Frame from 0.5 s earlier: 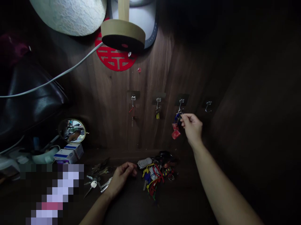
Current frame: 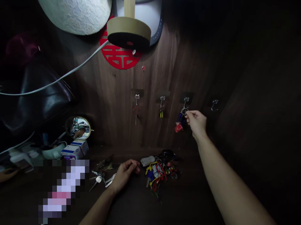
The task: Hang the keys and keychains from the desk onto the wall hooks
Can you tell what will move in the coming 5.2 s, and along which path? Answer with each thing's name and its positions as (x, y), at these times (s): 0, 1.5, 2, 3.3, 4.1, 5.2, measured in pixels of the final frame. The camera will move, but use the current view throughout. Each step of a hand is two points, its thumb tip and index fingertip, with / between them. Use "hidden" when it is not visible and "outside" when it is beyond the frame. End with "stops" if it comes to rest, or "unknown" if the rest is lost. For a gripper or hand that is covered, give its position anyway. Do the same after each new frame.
black-headed key on clip: hidden (160, 160) (162, 159) (141, 164) (140, 166) (156, 161)
left hand: (138, 163)/(140, 167) (140, 168)/(142, 172) (141, 170)/(143, 175) (142, 166)/(141, 159) (136, 160)/(136, 161) (141, 165)/(140, 164)
right hand: (186, 112)/(187, 113) (164, 156)/(161, 154) (165, 157)/(162, 157) (145, 160)/(142, 159) (140, 168)/(136, 160) (162, 148)/(159, 150)

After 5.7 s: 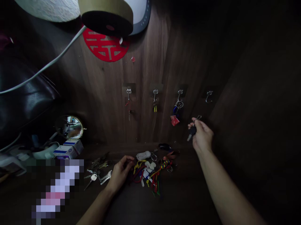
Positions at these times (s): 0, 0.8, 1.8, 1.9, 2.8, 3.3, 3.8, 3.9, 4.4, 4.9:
black-headed key on clip: (193, 130) (205, 116) (202, 113) stops
key bunch with black fob and blue tag: (165, 148) (165, 148) (165, 148) (165, 148) (163, 149) (157, 151) (135, 160) (134, 160) (133, 158) (136, 161)
left hand: (134, 161)/(134, 160) (134, 161)/(135, 161) (134, 162)/(135, 162) (133, 162)/(135, 162) (134, 164)/(137, 165) (134, 162)/(136, 161) (136, 163)/(135, 153) (135, 162)/(136, 154) (130, 155)/(133, 155) (133, 157)/(135, 164)
right hand: (195, 119)/(193, 119) (205, 108)/(203, 110) (183, 133)/(183, 132) (178, 135)/(178, 135) (169, 150)/(166, 147) (162, 144)/(161, 141) (148, 154)/(143, 145) (147, 155)/(141, 146) (141, 160)/(137, 151) (142, 157)/(138, 152)

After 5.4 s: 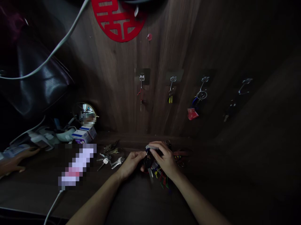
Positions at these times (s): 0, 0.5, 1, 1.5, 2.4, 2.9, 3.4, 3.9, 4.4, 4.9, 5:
key bunch with black fob and blue tag: (148, 159) (148, 161) (167, 151) (213, 130) (240, 103) (238, 104) stops
silver keys on black clip: hidden hidden hidden (169, 147) (169, 147) (169, 147) (169, 147) (169, 147) (174, 142) (155, 148) (151, 150)
left hand: (147, 152)/(148, 163) (146, 152)/(149, 164) (139, 145)/(143, 149) (140, 146)/(143, 150) (142, 147)/(143, 150) (142, 148)/(143, 151) (142, 148)/(143, 151) (143, 149)/(144, 152) (144, 150)/(145, 152) (144, 150)/(146, 148) (146, 151)/(148, 149)
right hand: (153, 149)/(149, 147) (151, 154)/(147, 153) (170, 141)/(169, 144) (224, 123)/(221, 120) (237, 99)/(243, 96) unknown

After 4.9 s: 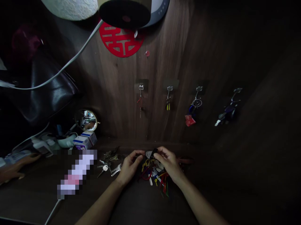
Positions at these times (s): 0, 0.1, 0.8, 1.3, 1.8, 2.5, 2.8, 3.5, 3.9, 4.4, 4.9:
silver keys on black clip: (154, 154) (150, 156) (140, 150) (141, 114) (141, 102) (140, 108) stops
keys with yellow cord and blue tag: (147, 169) (147, 169) (147, 169) (147, 169) (147, 169) (147, 169) (147, 169) (147, 169) (147, 169) (147, 169) (150, 161)
left hand: (143, 156)/(145, 154) (145, 157)/(147, 155) (142, 153)/(140, 152) (142, 114)/(141, 114) (142, 103)/(142, 105) (141, 120)/(138, 121) (141, 138)/(138, 137) (144, 160)/(147, 157) (146, 165)/(148, 163) (143, 161)/(147, 161) (146, 158)/(151, 157)
right hand: (154, 154)/(155, 154) (152, 156)/(151, 156) (159, 149)/(157, 150) (158, 152)/(155, 155) (158, 152)/(155, 154) (158, 152)/(155, 154) (158, 152)/(155, 154) (163, 151)/(158, 150) (163, 152)/(158, 149) (154, 163)/(150, 162) (155, 155)/(153, 156)

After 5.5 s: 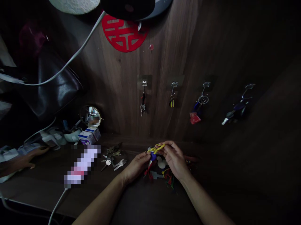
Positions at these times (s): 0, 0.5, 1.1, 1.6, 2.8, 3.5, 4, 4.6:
keys with yellow cord and blue tag: (154, 152) (154, 148) (153, 149) (154, 152) (144, 103) stops
left hand: (151, 155)/(156, 156) (146, 150)/(150, 150) (149, 154)/(148, 147) (152, 157)/(153, 150) (146, 102)/(149, 107) (142, 105)/(145, 110) (144, 136)/(145, 139) (146, 170)/(144, 167)
right hand: (166, 146)/(165, 145) (165, 145)/(165, 144) (164, 145)/(164, 144) (160, 148)/(160, 147) (162, 148)/(160, 150) (161, 149)/(159, 151) (161, 149)/(160, 151) (161, 152)/(158, 155)

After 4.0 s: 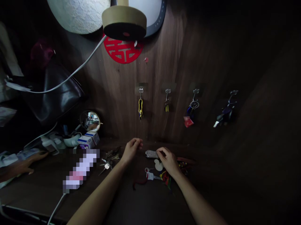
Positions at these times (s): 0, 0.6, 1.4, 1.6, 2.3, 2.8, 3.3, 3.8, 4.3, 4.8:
large silver key with red cord: (150, 176) (149, 177) (143, 166) (142, 163) (147, 165) (146, 161) (148, 168) (148, 166) (150, 162) (142, 124)
left hand: (141, 139)/(142, 142) (144, 172)/(142, 170) (142, 162)/(143, 165) (140, 159)/(144, 161) (139, 157)/(139, 155) (148, 166)/(148, 163) (147, 162)/(149, 167) (150, 167)/(150, 169) (150, 162)/(153, 169) (144, 122)/(147, 125)
right hand: (158, 151)/(157, 154) (157, 154)/(155, 157) (145, 165)/(143, 168) (143, 167)/(140, 168) (149, 158)/(149, 162) (148, 159)/(148, 163) (149, 156)/(148, 159) (151, 155)/(151, 158) (151, 155)/(150, 159) (157, 150)/(155, 152)

